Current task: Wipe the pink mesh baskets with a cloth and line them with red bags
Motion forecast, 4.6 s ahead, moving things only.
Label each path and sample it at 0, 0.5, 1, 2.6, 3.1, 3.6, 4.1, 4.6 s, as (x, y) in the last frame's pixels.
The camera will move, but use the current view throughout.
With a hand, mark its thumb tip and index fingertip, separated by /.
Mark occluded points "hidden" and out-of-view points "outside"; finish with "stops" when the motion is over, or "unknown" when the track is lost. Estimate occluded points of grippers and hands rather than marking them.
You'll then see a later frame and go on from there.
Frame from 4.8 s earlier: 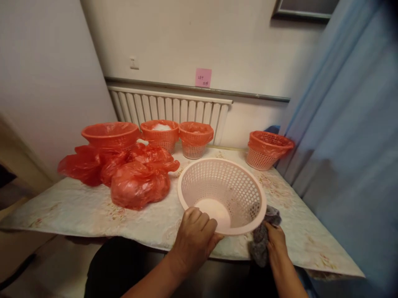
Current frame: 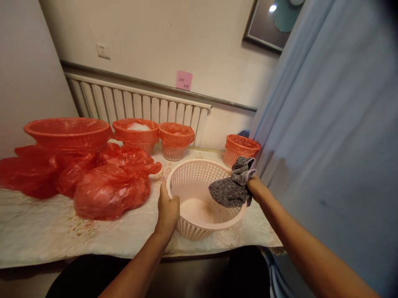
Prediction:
pale pink mesh basket: (203, 200) (200, 199) hidden hidden (204, 194) (206, 191) (202, 192) (203, 196)
gray cloth: hidden (243, 207) (195, 254) (165, 200) (163, 196) (164, 183) (197, 151) (226, 171)

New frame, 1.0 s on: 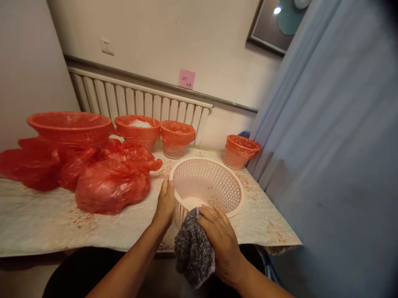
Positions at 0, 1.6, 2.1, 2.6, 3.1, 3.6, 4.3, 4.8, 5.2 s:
pale pink mesh basket: hidden hidden (205, 190) (206, 188) (203, 189) (203, 193) (214, 180) (205, 197) (201, 197)
gray cloth: (195, 247) (166, 196) (164, 192) (165, 179) (198, 150) (226, 169) (229, 196) (205, 221) (202, 217)
right hand: (205, 237)/(197, 221) (170, 179)/(164, 179) (169, 177)/(164, 178) (174, 166)/(170, 167) (207, 153)/(206, 151) (232, 166)/(228, 161) (234, 198)/(230, 192) (205, 208)/(209, 198) (196, 215)/(198, 201)

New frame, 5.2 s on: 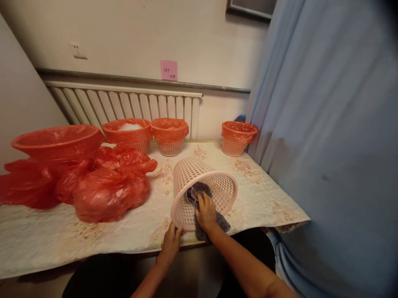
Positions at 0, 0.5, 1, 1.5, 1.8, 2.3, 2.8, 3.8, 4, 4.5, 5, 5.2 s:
gray cloth: (204, 210) (196, 221) (182, 235) (199, 226) (194, 240) (207, 217) (204, 228) (202, 215) (204, 231) (202, 224) (204, 220) (198, 238)
left hand: (181, 225)/(182, 222) (182, 225)/(183, 223) (181, 223)/(182, 220) (187, 225)/(189, 224) (184, 219)/(184, 222) (188, 219)/(188, 227) (189, 228)/(191, 230) (190, 230)/(190, 233) (188, 229)/(188, 233) (180, 220)/(180, 225) (191, 233)/(192, 235) (187, 231)/(186, 236)
right hand: (199, 209)/(199, 195) (198, 203)/(194, 197) (187, 219)/(181, 214) (200, 208)/(195, 204) (192, 217)/(187, 211) (212, 214)/(206, 205) (208, 214)/(202, 206) (207, 216)/(201, 206) (202, 214)/(195, 207) (197, 217)/(196, 217) (206, 213)/(200, 205) (196, 215)/(190, 208)

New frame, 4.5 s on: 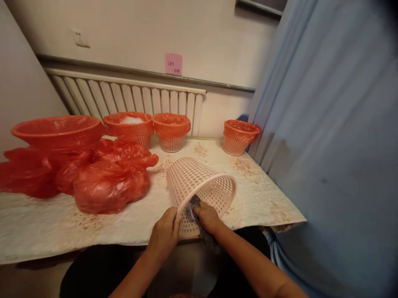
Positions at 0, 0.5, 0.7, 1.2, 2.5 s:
gray cloth: (200, 220) (202, 216) (196, 233) (206, 225) (202, 227)
left hand: (180, 215)/(179, 220) (190, 228)/(190, 230) (185, 226)/(185, 230) (183, 219)/(181, 227) (175, 223)/(176, 225)
right hand: (196, 213)/(194, 212) (205, 209)/(199, 201) (194, 211)/(189, 203) (201, 209)/(197, 207) (200, 205)/(196, 201)

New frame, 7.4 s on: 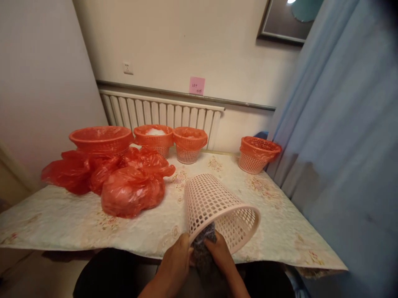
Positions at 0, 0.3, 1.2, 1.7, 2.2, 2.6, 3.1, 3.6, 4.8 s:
pale pink mesh basket: (218, 212) (218, 212) (219, 213) (216, 213) (214, 213) (215, 212) (223, 215) (225, 214) (208, 212)
gray cloth: (203, 248) (197, 247) (209, 244) (198, 235) (209, 240) (196, 250) (212, 252) (208, 257) (236, 238)
left hand: (189, 249)/(191, 250) (187, 242)/(190, 242) (190, 251)/(189, 244) (183, 237)/(184, 240) (186, 247)/(183, 246) (181, 248)/(181, 254) (196, 245)/(196, 247) (192, 248)/(191, 256) (191, 235)/(192, 239)
right hand: (206, 237)/(202, 232) (196, 244)/(193, 233) (212, 241)/(207, 232) (204, 237)/(198, 232) (212, 237)/(206, 222) (194, 238)/(188, 225) (213, 229)/(209, 220) (198, 229)/(196, 221) (234, 241)/(227, 229)

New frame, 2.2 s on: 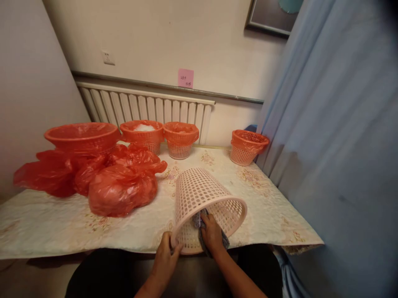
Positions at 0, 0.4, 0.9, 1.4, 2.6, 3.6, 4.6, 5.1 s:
pale pink mesh basket: (206, 205) (208, 204) (215, 206) (216, 205) (201, 205) (200, 207) (188, 208) (191, 208)
gray cloth: (203, 231) (190, 242) (206, 242) (202, 247) (226, 226) (230, 209) (202, 211) (225, 216)
left hand: (180, 240)/(177, 239) (175, 242)/(175, 248) (189, 237)/(190, 239) (186, 240)/(185, 248) (184, 228)/(185, 232) (177, 236)/(175, 245) (168, 218)/(179, 202) (166, 221)/(174, 205)
right hand: (206, 228)/(200, 214) (188, 231)/(182, 219) (206, 221)/(202, 212) (192, 222)/(189, 214) (225, 229)/(218, 218) (234, 206)/(236, 197) (210, 210)/(201, 201) (227, 215)/(230, 206)

